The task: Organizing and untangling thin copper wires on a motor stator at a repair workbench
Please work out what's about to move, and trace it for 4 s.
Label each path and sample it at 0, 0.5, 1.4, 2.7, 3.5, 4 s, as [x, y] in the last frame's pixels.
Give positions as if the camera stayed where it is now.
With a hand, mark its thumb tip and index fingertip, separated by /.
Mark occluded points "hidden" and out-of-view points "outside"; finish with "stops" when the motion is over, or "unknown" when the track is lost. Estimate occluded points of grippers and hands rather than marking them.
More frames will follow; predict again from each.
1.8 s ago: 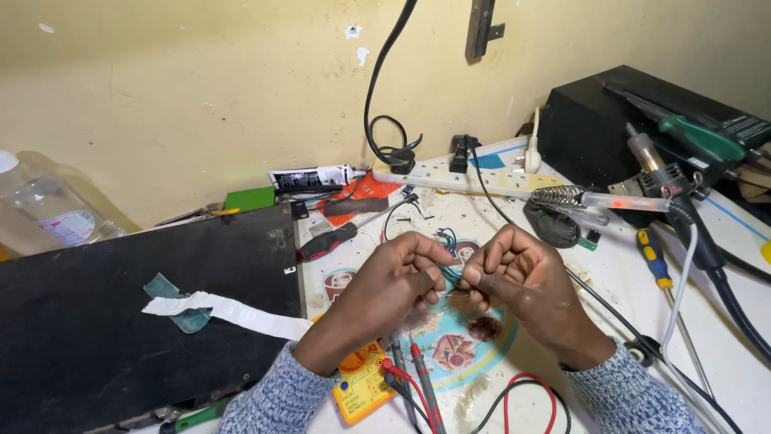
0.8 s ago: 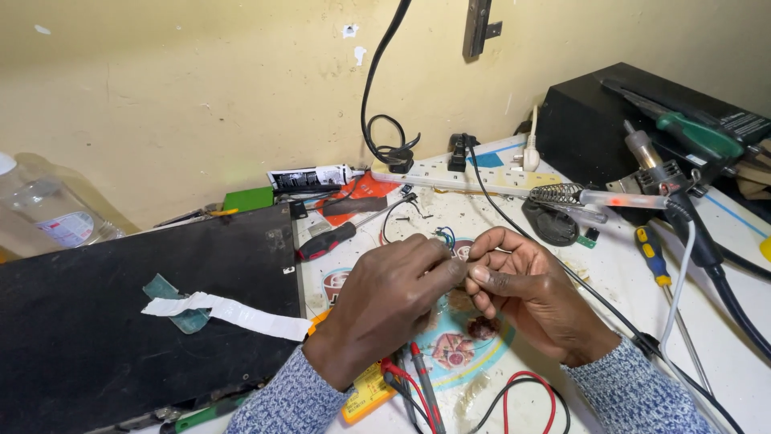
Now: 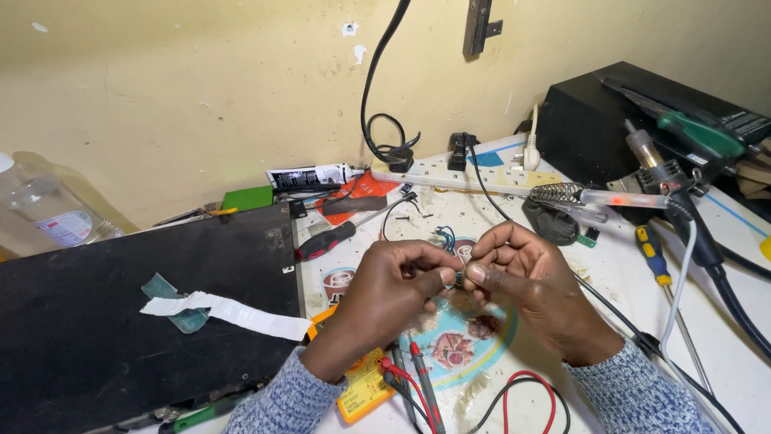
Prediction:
thin copper wire strands: [461, 265] [456, 259] [465, 258] [463, 258] [464, 245] [437, 252]
left hand: [454, 273]/[462, 271] [442, 262]/[450, 258] [451, 265]/[460, 257] [437, 279]/[458, 253] [457, 250]/[462, 235] [430, 243]/[435, 231]
right hand: [468, 270]/[475, 258] [466, 268]/[465, 269] [478, 253]/[479, 260] [474, 267]/[462, 250] [483, 251]/[486, 230] [447, 277]/[440, 273]

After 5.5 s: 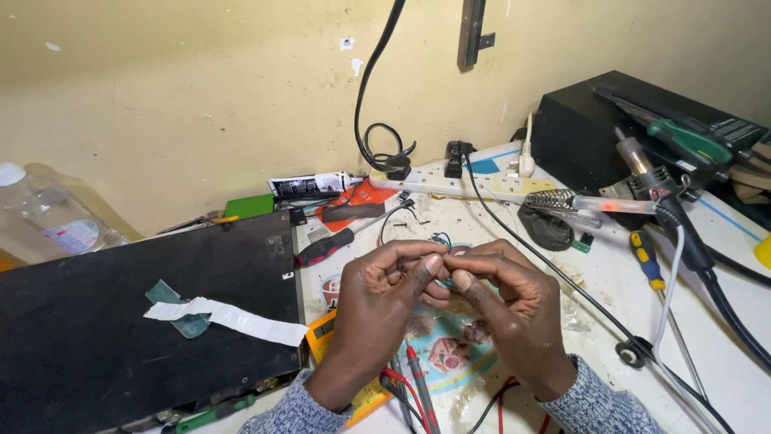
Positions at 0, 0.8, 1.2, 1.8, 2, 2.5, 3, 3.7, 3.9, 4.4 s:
thin copper wire strands: [445, 263] [445, 273] [445, 276] [447, 266] [449, 266] [456, 276] [457, 273] [419, 250] [420, 243] [432, 261]
left hand: [438, 259]/[448, 249] [444, 274]/[449, 270] [440, 281]/[453, 280] [440, 266]/[445, 259] [444, 270]/[452, 263] [455, 288]/[454, 296] [461, 291]/[473, 310] [421, 253]/[432, 248] [426, 258]/[438, 255] [435, 284]/[443, 289]
right hand: [456, 276]/[445, 257] [451, 284]/[447, 268] [450, 285]/[450, 258] [456, 272]/[452, 258] [453, 277]/[459, 264] [461, 288]/[445, 260] [470, 274]/[467, 274] [435, 293]/[430, 280] [444, 287]/[436, 278] [475, 278]/[454, 265]

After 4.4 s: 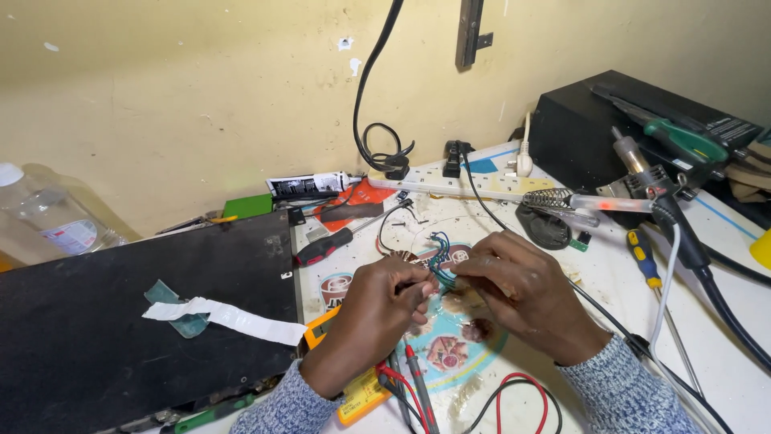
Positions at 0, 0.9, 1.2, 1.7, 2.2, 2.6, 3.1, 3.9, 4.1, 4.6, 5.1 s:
thin copper wire strands: [429, 260] [437, 274] [441, 273] [463, 271] [462, 280] [463, 286] [462, 283] [428, 267] [436, 281] [437, 284] [451, 283]
left hand: [433, 283]/[440, 289] [433, 278]/[445, 274] [438, 286]/[457, 282] [466, 290]/[478, 293] [458, 299]/[479, 295] [473, 314]/[475, 322] [476, 317]/[478, 326] [421, 268]/[426, 276] [430, 278]/[434, 290] [434, 280]/[440, 294] [455, 291]/[464, 306]
right hand: [472, 278]/[451, 264] [458, 276]/[445, 258] [451, 281]/[446, 269] [476, 262]/[472, 257] [473, 271]/[467, 267] [473, 277]/[468, 275] [469, 284]/[470, 289] [440, 287]/[432, 283] [448, 285]/[447, 281] [440, 292]/[450, 265] [449, 291]/[456, 281]

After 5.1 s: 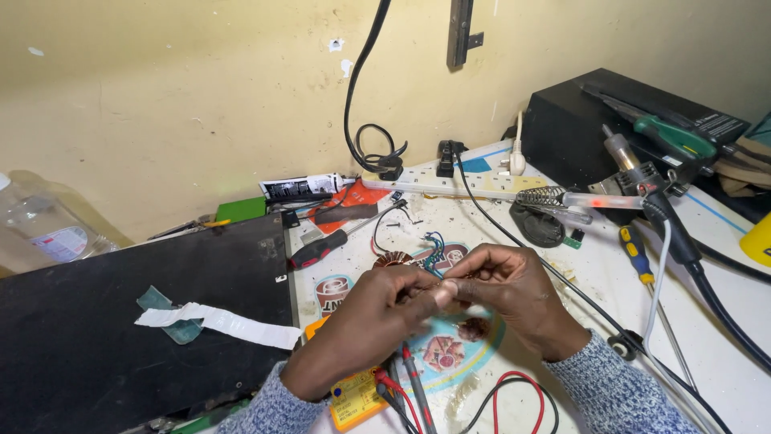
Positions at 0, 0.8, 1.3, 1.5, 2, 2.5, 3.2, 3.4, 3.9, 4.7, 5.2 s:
thin copper wire strands: [448, 282] [423, 296] [419, 276] [418, 271] [421, 269] [427, 279] [433, 283] [423, 277] [400, 267] [403, 263] [411, 259]
left hand: [452, 290]/[462, 305] [422, 297]/[430, 319] [404, 277]/[422, 278] [403, 275]/[418, 270] [399, 280]/[421, 260] [418, 289]/[428, 277] [430, 301]/[442, 306] [417, 289]/[434, 287] [398, 263]/[400, 253] [384, 262]/[386, 247] [388, 271]/[370, 274]
right hand: [446, 290]/[453, 280] [430, 296]/[424, 274] [432, 276]/[431, 264] [431, 271]/[435, 262] [433, 271]/[427, 249] [438, 275]/[426, 265] [442, 274]/[440, 283] [435, 272]/[427, 274] [404, 292]/[393, 278] [427, 268]/[432, 250] [433, 267]/[432, 251]

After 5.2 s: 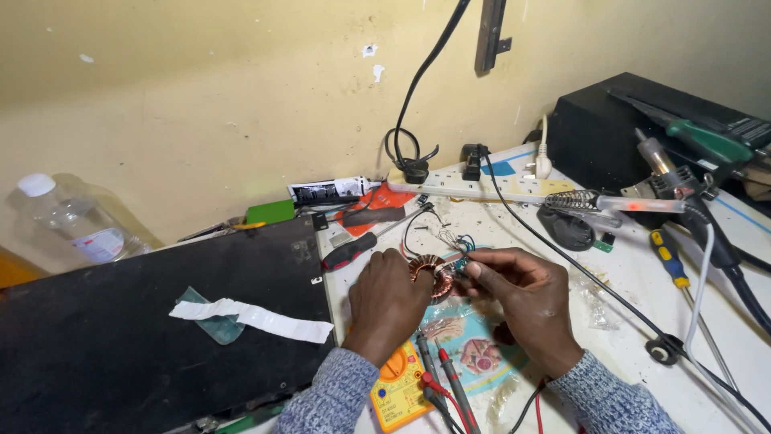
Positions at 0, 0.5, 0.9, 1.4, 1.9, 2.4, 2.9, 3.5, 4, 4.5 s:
thin copper wire strands: [449, 262] [462, 281] [462, 286] [461, 286] [461, 283] hidden hidden [454, 269] [481, 271] [483, 272]
copper-wound ring coil (stator): [430, 278] [450, 276] [459, 283] [466, 292] [467, 291] [480, 284] [497, 278] [506, 280] [530, 286] [541, 288]
green and blue wire bundle: [464, 252] [464, 252] [464, 252] [464, 252] [464, 252] [464, 252] [484, 239] [534, 225] [531, 236] [531, 236]
left hand: [423, 273]/[403, 277] [437, 271]/[418, 264] [429, 266]/[419, 267] [463, 319]/[431, 266] [453, 317]/[448, 258] [430, 297]/[465, 250] [439, 297]/[464, 252] [443, 280]/[447, 261] [483, 282]/[486, 261] [489, 289]/[491, 273]
right hand: [472, 269]/[470, 254] [480, 292]/[469, 287] [479, 298]/[473, 302] [476, 293]/[466, 287] [472, 291]/[464, 291] [471, 284]/[475, 282] [470, 284]/[467, 261] [504, 260]/[501, 248] [495, 280]/[487, 265] [493, 279]/[488, 258]

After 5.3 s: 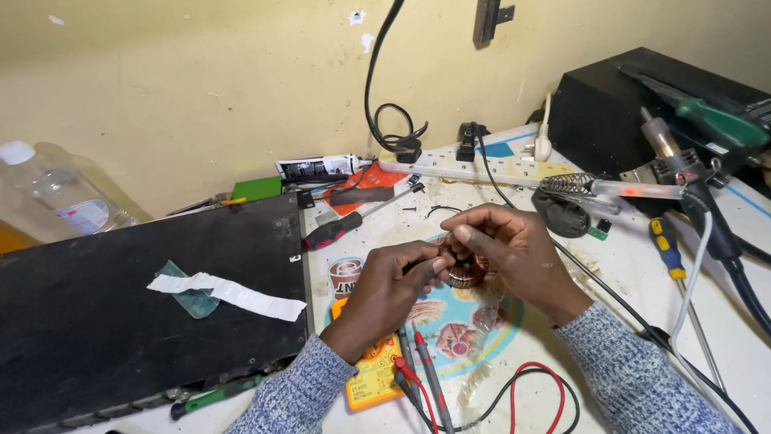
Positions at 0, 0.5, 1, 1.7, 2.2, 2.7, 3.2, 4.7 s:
thin copper wire strands: [445, 244] [437, 243] [430, 243] [420, 234] [416, 235] [410, 258] [408, 261] [444, 250]
copper-wound ring coil (stator): [464, 266] [456, 269] [451, 256] [429, 249] [423, 250] [418, 266] [415, 264] [407, 255]
left hand: [442, 262]/[454, 264] [443, 262]/[450, 260] [429, 250]/[432, 253] [421, 246]/[423, 236] [417, 249]/[420, 253] [412, 269]/[407, 264] [406, 267]/[403, 257] [414, 284]/[403, 268]
right hand: [457, 232]/[450, 223] [438, 249]/[435, 246] [445, 279]/[459, 270] [445, 243]/[439, 228] [438, 250]/[424, 223] [431, 280]/[415, 236] [422, 266]/[413, 231] [474, 254]/[461, 240]

